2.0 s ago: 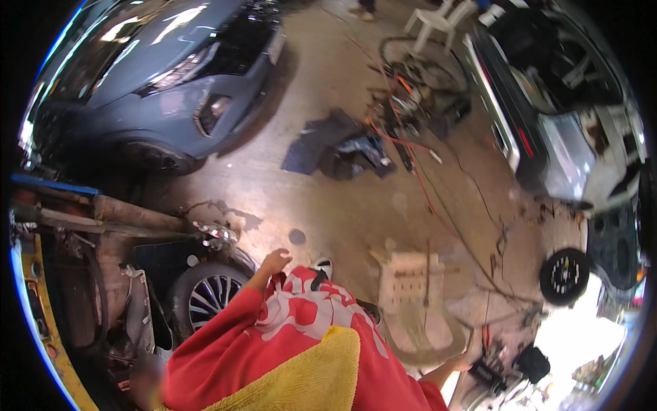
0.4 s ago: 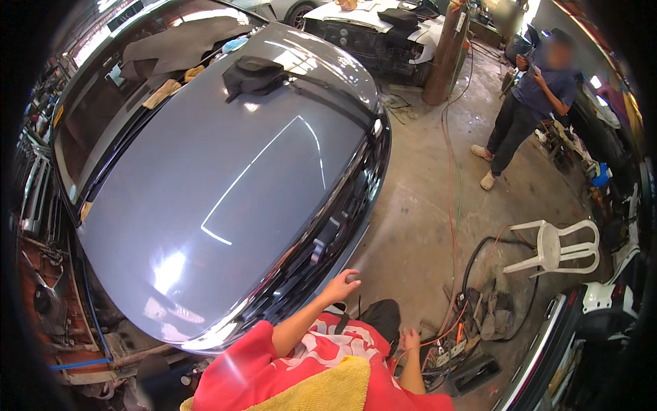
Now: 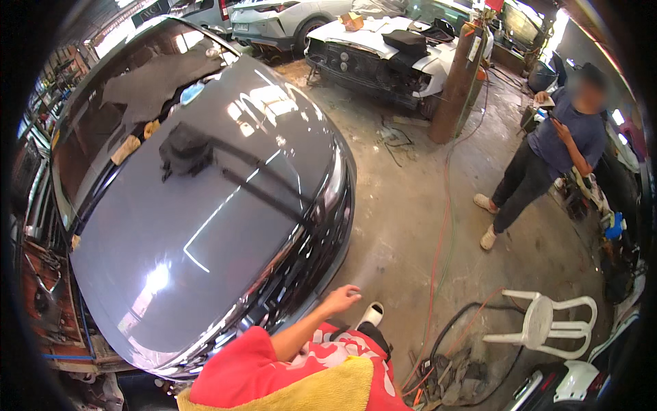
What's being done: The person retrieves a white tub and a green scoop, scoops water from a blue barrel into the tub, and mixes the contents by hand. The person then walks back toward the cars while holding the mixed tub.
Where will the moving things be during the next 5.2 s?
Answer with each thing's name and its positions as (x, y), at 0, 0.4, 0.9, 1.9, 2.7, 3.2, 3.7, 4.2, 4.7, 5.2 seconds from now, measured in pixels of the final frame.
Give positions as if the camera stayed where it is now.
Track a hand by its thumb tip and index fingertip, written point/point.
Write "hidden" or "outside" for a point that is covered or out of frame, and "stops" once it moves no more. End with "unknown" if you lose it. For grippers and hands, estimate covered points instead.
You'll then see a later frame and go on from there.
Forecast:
left hand: (362, 300)/(360, 291) (375, 229)/(373, 224) (377, 113)/(375, 113) (276, 98)/(274, 102) (238, 96)/(240, 99) (204, 59)/(203, 60) (206, 79)/(207, 81) (194, 51)/(194, 53) (192, 65)/(192, 67) (178, 60)/(179, 62)
right hand: (389, 375)/(390, 373) (455, 251)/(457, 250) (434, 198)/(436, 202) (341, 91)/(344, 94) (238, 46)/(238, 47) (262, 64)/(267, 65) (249, 33)/(256, 32) (248, 30)/(251, 32) (210, 44)/(211, 44) (198, 47)/(198, 49)

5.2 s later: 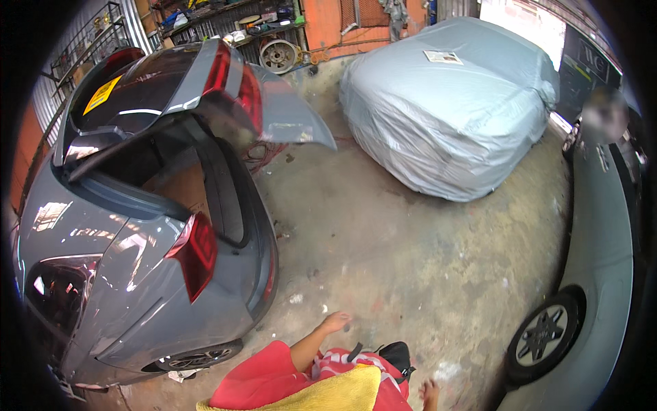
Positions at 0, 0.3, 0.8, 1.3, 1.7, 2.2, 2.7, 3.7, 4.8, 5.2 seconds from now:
green and black polisher with wool pad: hidden hidden (254, 27) (254, 27) (254, 27) (254, 27) (254, 27) (253, 32) (273, 61) (300, 41)
left hand: (351, 319)/(350, 317) (387, 252)/(383, 250) (378, 184)/(373, 185) (331, 122)/(329, 125) (305, 89)/(303, 91) (267, 66)/(265, 66) (264, 30)/(264, 29) (259, 30)/(249, 32) (254, 43)/(252, 44) (215, 46)/(209, 49)
right hand: (426, 381)/(427, 377) (444, 337)/(444, 338) (427, 152)/(426, 151) (381, 145)/(380, 148) (344, 113)/(345, 115) (294, 30)/(293, 29) (286, 23)/(285, 16) (290, 38)/(291, 38) (278, 46)/(272, 49) (304, 23)/(300, 23)

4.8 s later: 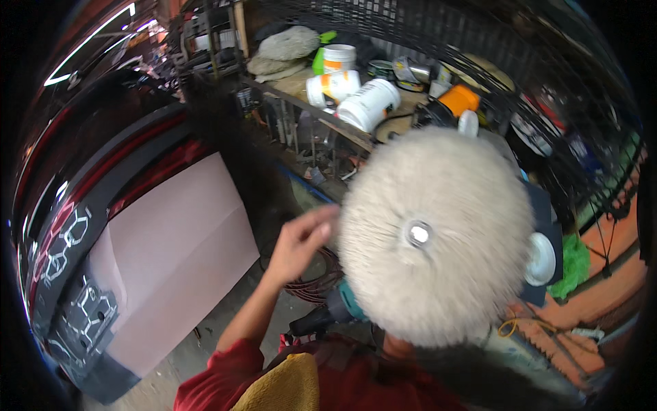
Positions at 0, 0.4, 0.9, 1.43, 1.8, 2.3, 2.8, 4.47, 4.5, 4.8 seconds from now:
green and black polisher with wool pad: (375, 288) (470, 344) (473, 410) (471, 409) (467, 409) (464, 406) (488, 340) hidden hidden hidden
white tub with orange label: (340, 59) (340, 59) (340, 59) (340, 59) (346, 65) (323, 48) (268, 160) outside outside outside
white tub with orange label: (334, 87) (337, 85) (387, 69) (375, 70) (376, 69) (376, 69) (376, 69) hidden hidden hidden
left hand: (330, 227)/(335, 215) (323, 94)/(309, 90) (383, 81)/(388, 68) (372, 84)/(367, 64) (353, 70)/(332, 47) (334, 63)/(313, 46) (290, 183)/(218, 167) unknown
right hand: (444, 267)/(438, 249) (551, 324)/(555, 300) (540, 381)/(553, 358) (530, 375)/(542, 353) (526, 373)/(537, 353) (521, 372)/(532, 355) (557, 307)/(560, 284) unknown

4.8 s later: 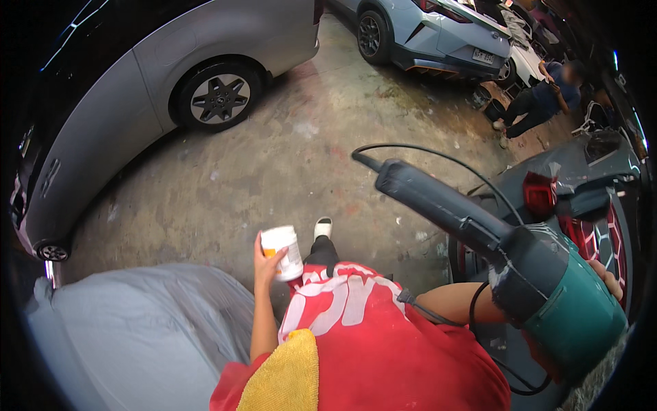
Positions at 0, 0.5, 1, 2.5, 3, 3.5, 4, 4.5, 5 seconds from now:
green and black polisher with wool pad: (549, 283) (464, 120) (383, 45) (397, 17) (415, 27) (421, 99) (413, 110) (419, 103) (419, 103)
white tub with orange label: (281, 253) (328, 52) (336, 20) (409, 13) (417, 29) (418, 46) (407, 68) (404, 69) (450, 65)
left hand: (286, 250)/(263, 233) (336, 54)/(313, 33) (346, 20)/(321, 12) (411, 15)/(407, 7) (416, 29)/(418, 23) (420, 45)/(418, 41) (407, 68)/(407, 63) (403, 68)/(406, 62) (448, 65)/(454, 62)
right hand: (594, 353)/(620, 302) (503, 136)/(497, 116) (383, 37)/(388, 35) (410, 31)/(392, 20) (420, 38)/(406, 36) (413, 98)/(418, 109) (408, 112)/(412, 114) (414, 112)/(419, 111) (412, 123)/(408, 131)

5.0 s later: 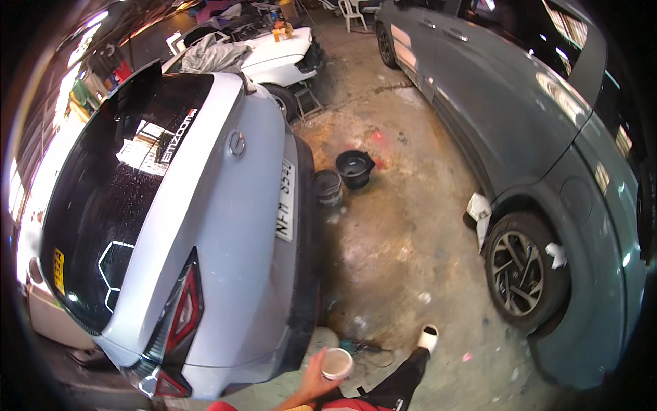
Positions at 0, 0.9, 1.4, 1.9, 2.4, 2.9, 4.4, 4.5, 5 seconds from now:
white tub with orange label: (336, 365) (389, 218) (400, 139) (422, 214) (339, 62) (332, 89) (325, 40) (324, 30) (317, 30)
left hand: (343, 380)/(324, 349) (401, 226)/(370, 202) (411, 143)/(378, 137) (430, 209)/(412, 222) (346, 64)/(330, 60) (340, 86)/(327, 93) (330, 38)/(322, 41) (326, 30)/(317, 31) (320, 29)/(312, 31)
right hand: outside/(422, 410) (508, 249)/(501, 252) (464, 159)/(462, 161) (417, 86)/(414, 90) (447, 129)/(447, 133) (378, 58)/(379, 59) (365, 36)/(366, 37) (366, 36)/(367, 37) (345, 28)/(345, 29)

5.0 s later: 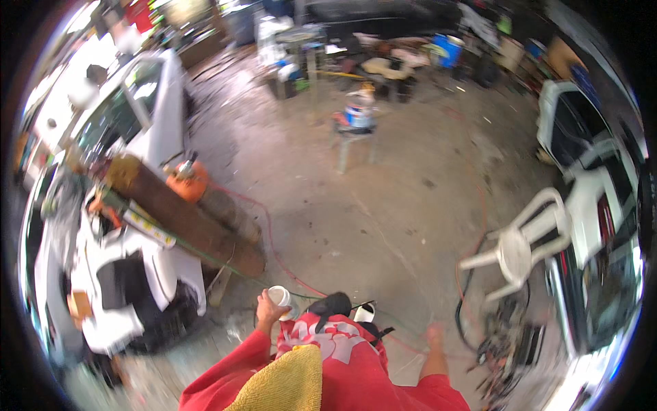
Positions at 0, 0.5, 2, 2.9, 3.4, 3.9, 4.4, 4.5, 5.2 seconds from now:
white tub with orange label: (278, 301) (284, 255) (207, 99) (198, 91) (203, 58) (200, 65) (211, 30) (213, 29) (220, 27)
left hand: (290, 310)/(264, 290) (292, 256)/(270, 252) (209, 99)/(197, 101) (202, 90)/(193, 93) (204, 57)/(197, 58) (204, 63)/(198, 66) (212, 30)/(208, 31) (214, 29)/(210, 29) (220, 28)/(218, 27)
right hand: (424, 325)/(425, 323) (407, 212)/(407, 207) (287, 124)/(291, 127) (236, 65)/(238, 66) (247, 71)/(248, 73) (231, 33)/(233, 33) (236, 54)/(237, 56) (236, 52)/(237, 54) (238, 16)/(239, 15)

